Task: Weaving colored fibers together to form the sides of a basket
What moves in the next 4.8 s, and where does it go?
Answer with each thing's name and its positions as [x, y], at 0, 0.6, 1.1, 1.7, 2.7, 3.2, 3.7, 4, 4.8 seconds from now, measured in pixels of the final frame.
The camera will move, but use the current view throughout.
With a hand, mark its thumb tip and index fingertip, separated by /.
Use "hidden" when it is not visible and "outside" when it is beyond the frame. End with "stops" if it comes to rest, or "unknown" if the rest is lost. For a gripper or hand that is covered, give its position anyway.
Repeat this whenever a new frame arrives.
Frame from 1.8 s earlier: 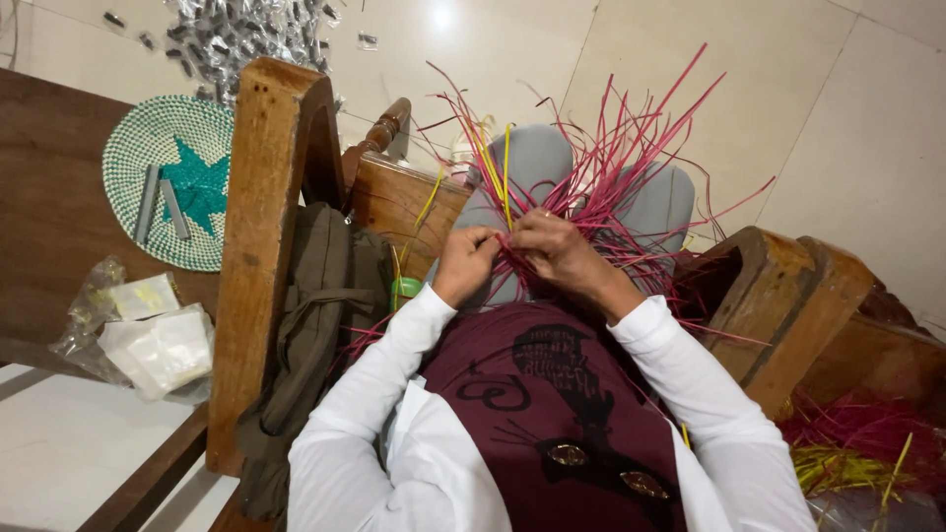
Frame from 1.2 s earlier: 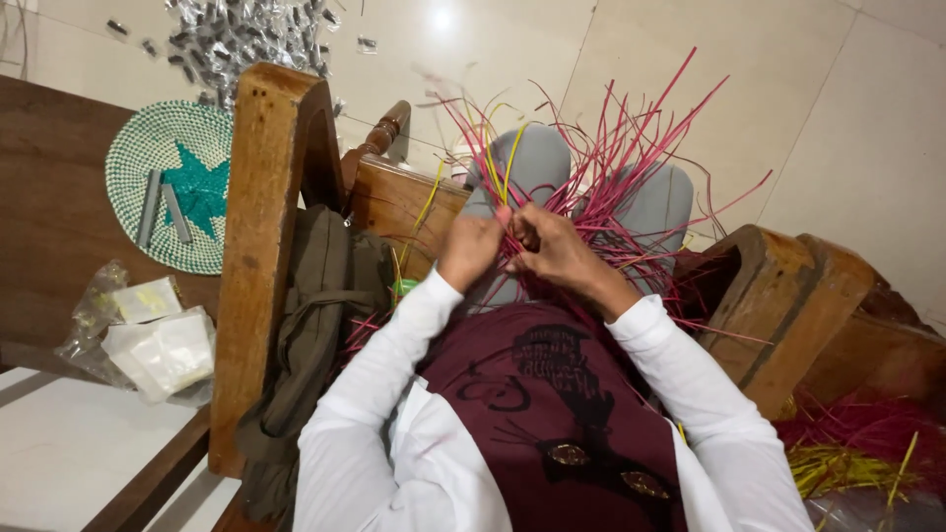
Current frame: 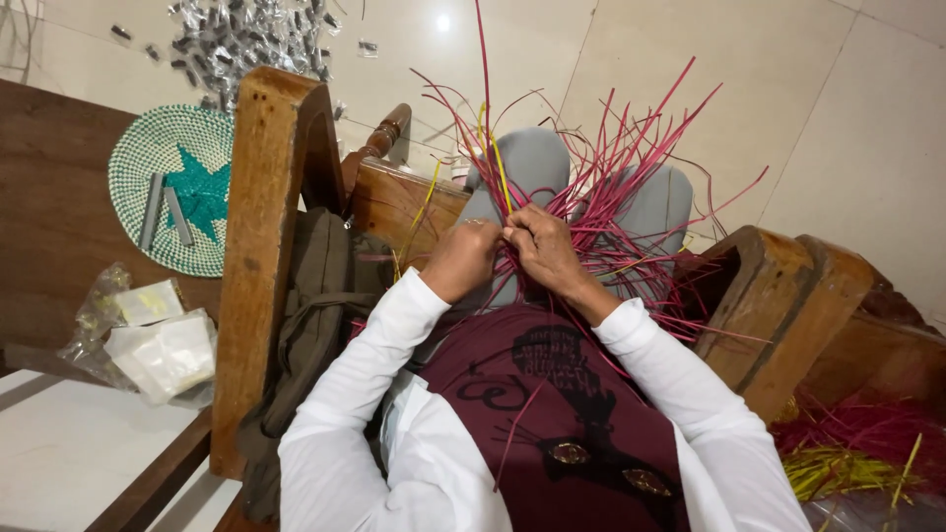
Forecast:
partly woven pink fiber basket: [538, 241] [538, 239] [538, 240] [537, 234] [537, 241] [536, 236] [542, 236] [546, 239] [541, 219]
left hand: [497, 242]/[495, 242] [495, 245]/[494, 247] [496, 245]/[501, 236] [496, 246]/[497, 235] [506, 243]/[506, 246] [493, 236]/[499, 250] [503, 234]/[502, 238] [503, 242]/[493, 242] [507, 219]/[509, 215]
right hand: [507, 227]/[509, 236] [508, 225]/[510, 234] [505, 233]/[502, 233] [506, 258]/[505, 256] [516, 233]/[498, 226] [510, 274]/[518, 270] [504, 272]/[516, 269] [505, 270]/[514, 266] [532, 280]/[535, 268]

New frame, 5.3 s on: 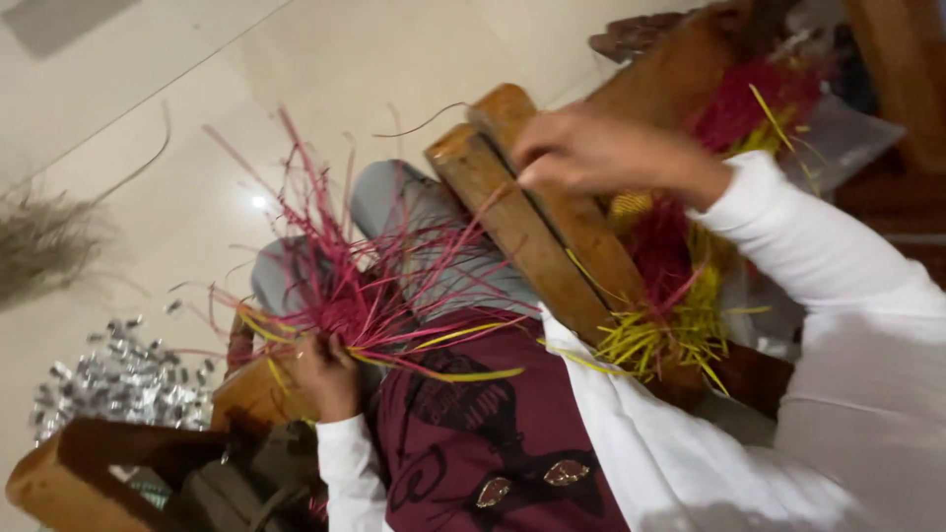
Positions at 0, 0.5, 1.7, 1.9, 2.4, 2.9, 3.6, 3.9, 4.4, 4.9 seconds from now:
bundle of yellow fibers: [698, 273] [698, 273] [698, 273] [698, 273] [698, 273] [698, 273] [698, 273] [698, 273] [667, 251] [637, 244]
long yellow fiber strand: hidden hidden hidden hidden hidden hidden hidden hidden [594, 194] [532, 245]
left hand: [333, 337]/[330, 343] [321, 336]/[311, 335] [327, 333]/[319, 336] [326, 333]/[318, 337] [324, 337]/[317, 340] [325, 338]/[317, 339] [325, 338]/[318, 343] [323, 339]/[316, 340] [326, 337]/[317, 348] [412, 304]/[420, 285]
right hand: [532, 185]/[520, 171] [742, 199]/[729, 198] [719, 236]/[744, 223] [721, 232]/[734, 225] [739, 228]/[741, 213] [735, 228]/[733, 212] [730, 219]/[728, 215] [728, 222]/[723, 213] [614, 217]/[615, 220] [565, 251]/[568, 254]

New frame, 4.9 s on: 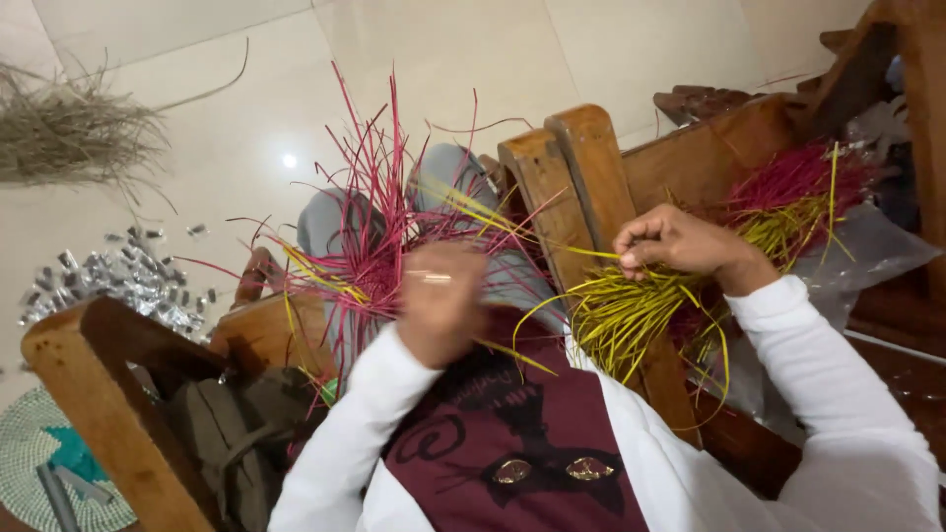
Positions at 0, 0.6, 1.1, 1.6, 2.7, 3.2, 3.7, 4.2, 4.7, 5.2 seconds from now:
bundle of yellow fibers: [695, 273] [679, 288] [720, 277] [773, 296] [834, 296] [691, 349] stops
long yellow fiber strand: [591, 253] [602, 276] [633, 241] [683, 233] hidden [531, 272] [460, 290] [474, 254] [393, 273] [368, 222]
long yellow fiber strand: hidden hidden hidden hidden hidden hidden [409, 316] [388, 327] [330, 320] [283, 407]
left hand: [476, 276]/[489, 259] [597, 276]/[601, 279] [607, 248]/[608, 255] [656, 240]/[650, 245] [695, 392]/[724, 364] [521, 295]/[516, 267] [425, 339]/[434, 336] [413, 334]/[427, 329] [314, 408]/[329, 397] [295, 434]/[298, 443]
right hand: [623, 265]/[625, 268] [702, 306]/[693, 289] [764, 311]/[718, 265] [726, 263]/[711, 235] unknown

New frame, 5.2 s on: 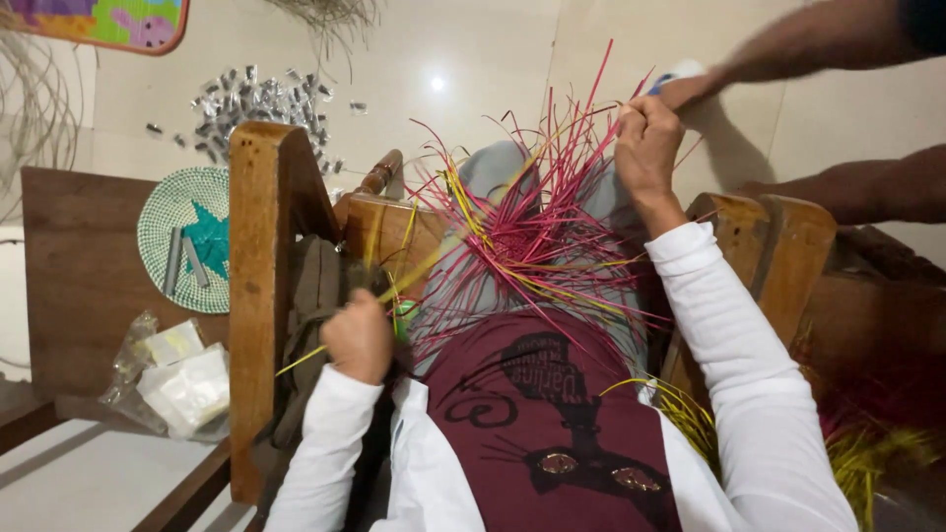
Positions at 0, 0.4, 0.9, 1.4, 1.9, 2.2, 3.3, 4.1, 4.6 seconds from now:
long yellow fiber strand: [540, 152] [480, 190] [465, 232] [454, 312] [504, 228] [494, 261] [458, 207] [429, 204] [398, 262]
long yellow fiber strand: [406, 281] [384, 306] [370, 260] stops
left hand: [362, 304]/[362, 312] [389, 371]/[388, 372] [376, 372]/[374, 373] [478, 241]/[488, 244] [456, 289]/[464, 293] [472, 280]/[482, 272] [430, 176]/[425, 170] [314, 211]/[349, 226] [412, 229]/[411, 236]
right hand: [633, 113]/[621, 117] [554, 149]/[546, 159] [525, 177]/[516, 179] [489, 244]/[480, 244] [605, 133]/[602, 126] [489, 260]/[487, 264] [554, 167]/[558, 176] [536, 228]/[541, 233] [548, 204]/[541, 202]

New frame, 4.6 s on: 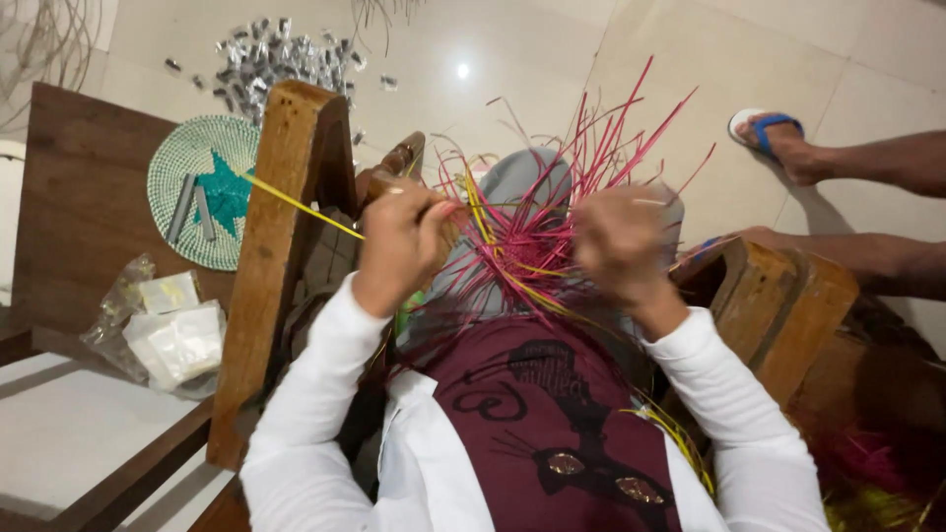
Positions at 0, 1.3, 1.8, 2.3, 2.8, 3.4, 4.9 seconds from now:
long yellow fiber strand: [429, 236] [493, 251] [498, 249] [491, 255] stops
left hand: [454, 206]/[449, 212] [488, 256]/[485, 257] [485, 252]/[486, 257] [486, 253]/[486, 260] [486, 249]/[484, 258] [478, 247]/[486, 253] [482, 233]/[471, 241]
right hand: [589, 208]/[583, 205] [498, 266]/[494, 269] [507, 259]/[498, 263] [499, 256]/[491, 260] [499, 240]/[503, 234] [501, 269]/[499, 267] [479, 265]/[466, 250]

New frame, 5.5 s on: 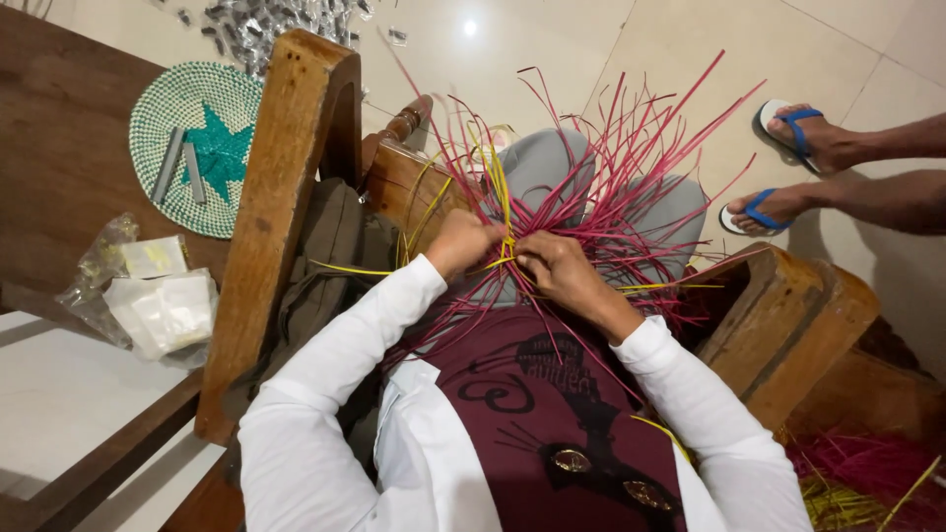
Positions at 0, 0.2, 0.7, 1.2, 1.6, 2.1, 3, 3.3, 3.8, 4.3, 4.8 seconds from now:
long yellow fiber strand: [503, 260] [505, 268] [518, 246] hidden hidden hidden hidden hidden hidden hidden hidden
left hand: [499, 230]/[490, 243] [504, 232]/[497, 245] [514, 229]/[510, 239] [501, 220]/[492, 220] [505, 223]/[515, 206] [511, 224]/[518, 215] [501, 234]/[507, 237] [505, 237]/[510, 235] [508, 252]/[511, 247] [509, 247]/[512, 248] [508, 244]/[510, 250]
right hand: [522, 261]/[513, 256] [525, 273]/[517, 266] [648, 224]/[645, 217] [523, 248]/[519, 239] [526, 256]/[521, 242] [530, 256]/[528, 247] [534, 252]/[533, 250] [531, 253]/[527, 259] [530, 254]/[524, 262] [520, 254]/[514, 232] [519, 272]/[512, 265]

